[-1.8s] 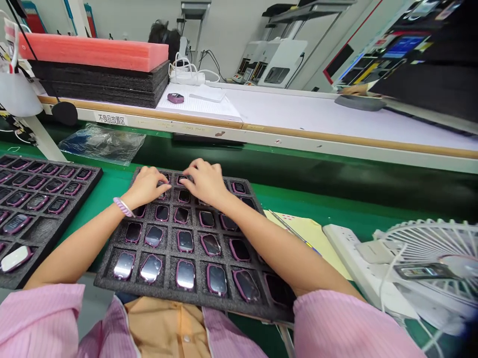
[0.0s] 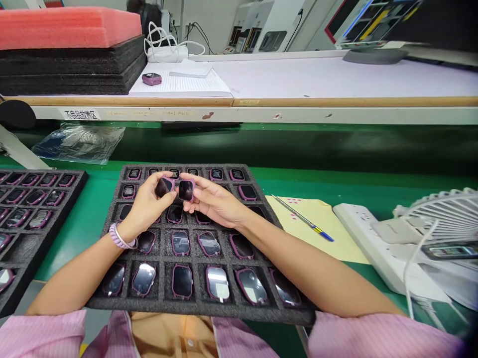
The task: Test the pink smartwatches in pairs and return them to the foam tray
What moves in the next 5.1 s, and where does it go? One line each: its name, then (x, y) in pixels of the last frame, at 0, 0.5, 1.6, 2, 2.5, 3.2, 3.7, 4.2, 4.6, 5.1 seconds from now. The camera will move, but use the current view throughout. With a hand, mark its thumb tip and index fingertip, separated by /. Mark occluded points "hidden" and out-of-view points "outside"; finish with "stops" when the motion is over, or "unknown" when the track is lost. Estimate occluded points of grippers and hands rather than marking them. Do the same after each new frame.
pink smartwatch: (164, 187) (164, 190) (165, 190) (165, 190) (165, 189) (165, 191) (172, 187) (175, 191) stops
right hand: (190, 193)/(178, 176) (191, 196)/(179, 181) (193, 199)/(181, 181) (192, 198)/(181, 182) (192, 199)/(181, 182) (192, 200)/(180, 185) (192, 193)/(187, 177) (191, 199)/(186, 182) stops

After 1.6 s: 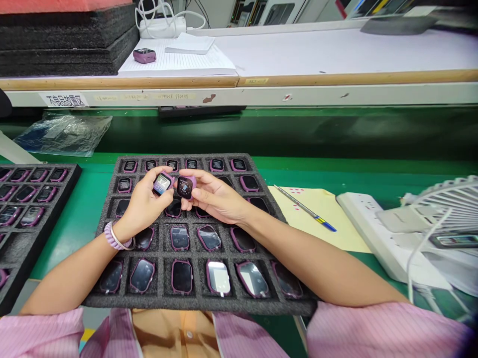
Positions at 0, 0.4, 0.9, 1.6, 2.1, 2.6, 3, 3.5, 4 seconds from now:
pink smartwatch: (162, 184) (162, 183) (161, 183) (162, 184) (169, 181) (172, 185) stops
left hand: (171, 190)/(172, 170) (171, 188)/(171, 170) (171, 188)/(171, 170) (173, 188)/(171, 172) (171, 181)/(168, 168) (175, 187)/(172, 173) (176, 188)/(172, 174) (175, 189)/(172, 175) (175, 181)/(175, 176)
right hand: (192, 193)/(178, 174) (191, 192)/(179, 174) (191, 193)/(179, 175) (191, 195)/(178, 178) (191, 186)/(185, 168) (190, 192)/(184, 174) (187, 189)/(184, 175) (188, 195)/(185, 173) (192, 177)/(187, 176)

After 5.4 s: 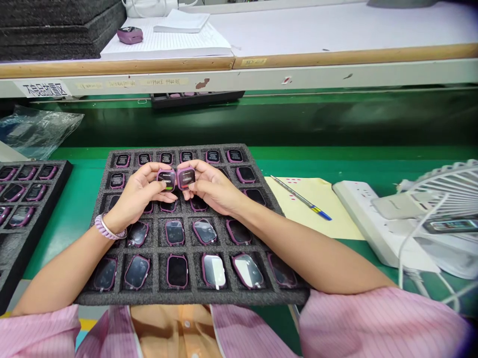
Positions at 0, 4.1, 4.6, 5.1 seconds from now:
pink smartwatch: (167, 180) hidden hidden (163, 142)
pink smartwatch: (186, 178) hidden hidden (263, 120)

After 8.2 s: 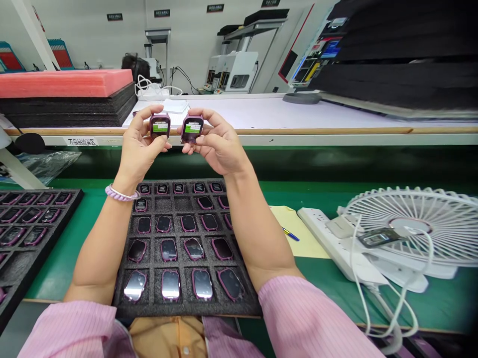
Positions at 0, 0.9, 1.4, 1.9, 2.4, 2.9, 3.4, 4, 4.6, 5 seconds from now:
pink smartwatch: (160, 126) (158, 118) (132, 128) (115, 134) (164, 199) (165, 203) (164, 204) (164, 204) hidden hidden
pink smartwatch: (193, 129) (203, 117) (213, 130) (224, 144) (182, 193) (183, 201) (183, 203) (183, 205) hidden hidden
pink smartwatch: (205, 202) (205, 202) (205, 202) (205, 202) hidden hidden hidden (158, 181) (160, 191) (158, 197)
pink smartwatch: (224, 201) (224, 201) (224, 201) (224, 201) (224, 201) (224, 202) (225, 203) (209, 196) (175, 193) (173, 199)
left hand: (174, 135)/(161, 109) (162, 112)/(162, 96) unknown
right hand: (187, 136)/(184, 113) (202, 107)/(198, 94) unknown

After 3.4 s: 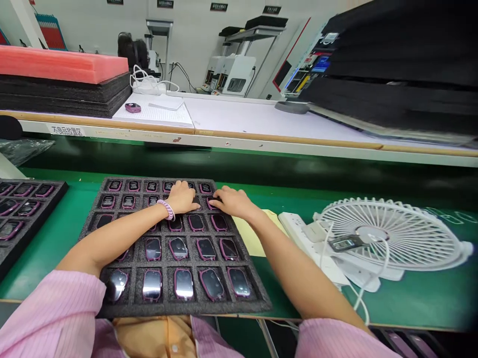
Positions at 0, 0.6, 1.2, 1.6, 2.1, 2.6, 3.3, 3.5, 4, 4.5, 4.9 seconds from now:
pink smartwatch: hidden (147, 179) (145, 189) (144, 194) (145, 195) (145, 194) (146, 195) stops
pink smartwatch: (212, 203) (197, 194) (168, 190) (164, 198) (164, 200) (166, 198) (166, 200) stops
left hand: (199, 207)/(194, 202) (158, 183)/(152, 179) (153, 194)/(153, 184) (154, 198)/(150, 188) (154, 200)/(150, 188) (151, 200)/(152, 187) (152, 200)/(153, 186) stops
right hand: (212, 200)/(214, 199) (194, 198)/(195, 195) (169, 196)/(163, 182) (165, 204)/(158, 189) (167, 204)/(160, 189) (168, 203)/(162, 187) (169, 204)/(162, 189) stops

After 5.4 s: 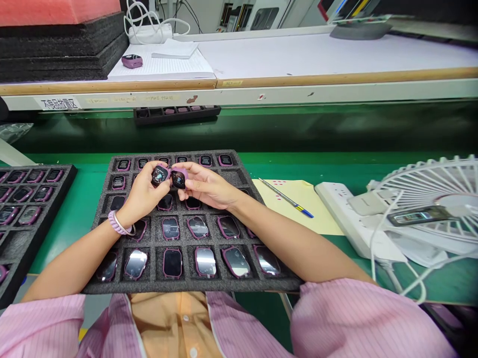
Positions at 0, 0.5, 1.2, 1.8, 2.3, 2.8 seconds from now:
pink smartwatch: (159, 176) (164, 174) (167, 177) stops
right hand: (183, 185)/(173, 167) (185, 178)/(180, 163) (182, 179)/(178, 166) (184, 185)/(178, 166) (183, 173)/(179, 167) (180, 183)/(179, 169)

